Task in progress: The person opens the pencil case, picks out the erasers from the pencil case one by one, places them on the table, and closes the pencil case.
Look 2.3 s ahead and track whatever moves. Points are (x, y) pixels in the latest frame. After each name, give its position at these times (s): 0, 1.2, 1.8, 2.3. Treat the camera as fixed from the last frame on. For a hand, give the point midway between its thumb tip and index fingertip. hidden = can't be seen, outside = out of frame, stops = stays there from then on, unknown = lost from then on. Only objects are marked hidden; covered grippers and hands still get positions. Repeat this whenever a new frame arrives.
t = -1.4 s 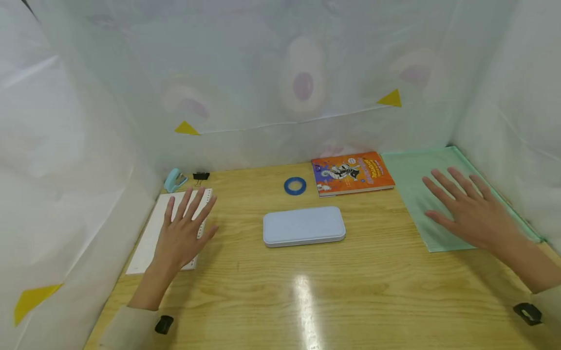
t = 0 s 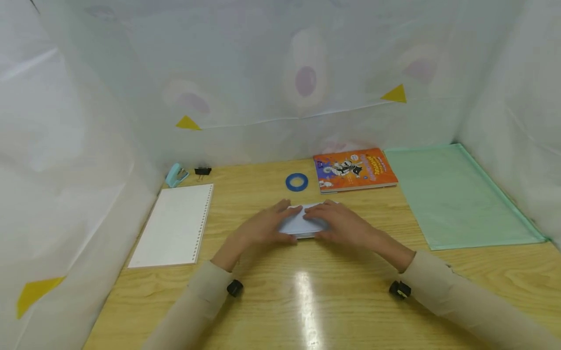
left hand: (302, 223) (299, 216) (292, 219) (266, 217)
right hand: (312, 227) (310, 218) (324, 220) (338, 188)

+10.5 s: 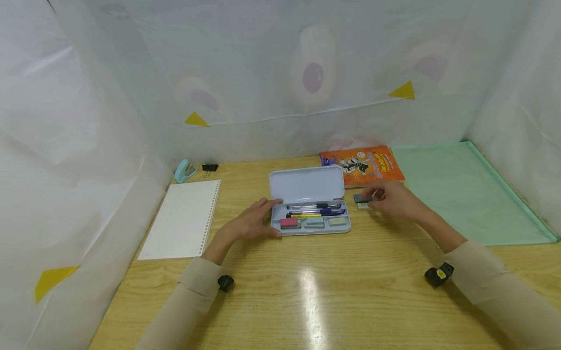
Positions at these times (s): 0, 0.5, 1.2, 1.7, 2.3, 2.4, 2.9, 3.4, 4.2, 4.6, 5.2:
cream white eraser: (337, 221) (337, 221) (342, 221) (342, 221) (347, 214) (355, 211) (388, 204) stops
right hand: (368, 202) (349, 217) (344, 227) (342, 224) (355, 212) (362, 208) (391, 200) (393, 200) (387, 196) (353, 209) (320, 223)

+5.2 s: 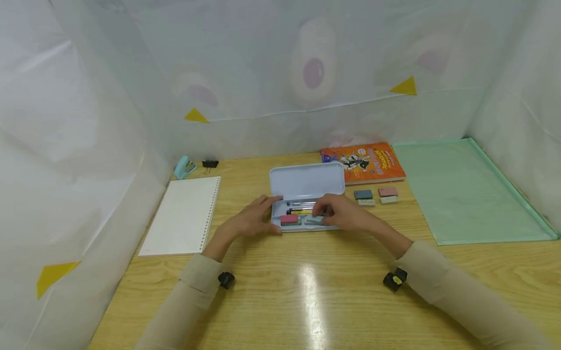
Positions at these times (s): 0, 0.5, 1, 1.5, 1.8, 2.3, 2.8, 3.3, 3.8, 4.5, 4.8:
light blue eraser: (314, 219) (313, 219) (337, 199) (368, 205) (369, 210) stops
right hand: (320, 219) (321, 220) (345, 209) (376, 206) (379, 209) (373, 206) (342, 215) (323, 225) (321, 225) (317, 221) (329, 215)

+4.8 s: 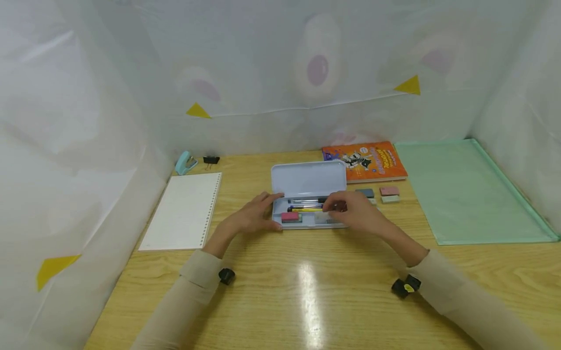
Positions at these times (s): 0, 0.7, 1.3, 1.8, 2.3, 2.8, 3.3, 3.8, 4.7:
white eraser: (323, 215) (388, 210) (393, 211) stops
bright pink eraser: (290, 216) (290, 216) (290, 216) (290, 216) (290, 216) (290, 216) (311, 209) (367, 207) (374, 220)
right hand: (330, 213) (395, 206) (399, 205) (363, 204) (307, 214) (293, 218) (316, 212) (369, 208) (369, 216)

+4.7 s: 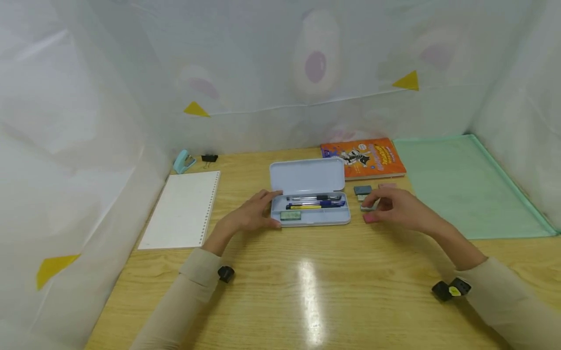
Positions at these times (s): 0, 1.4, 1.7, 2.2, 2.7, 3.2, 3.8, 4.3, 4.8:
green eraser: (290, 215) (290, 215) (289, 217) (290, 218) (298, 213) (353, 202) (402, 213) stops
right hand: (367, 213) (300, 220) (299, 219) (298, 218) (306, 211) (362, 199) (412, 210) (410, 214) (400, 195)

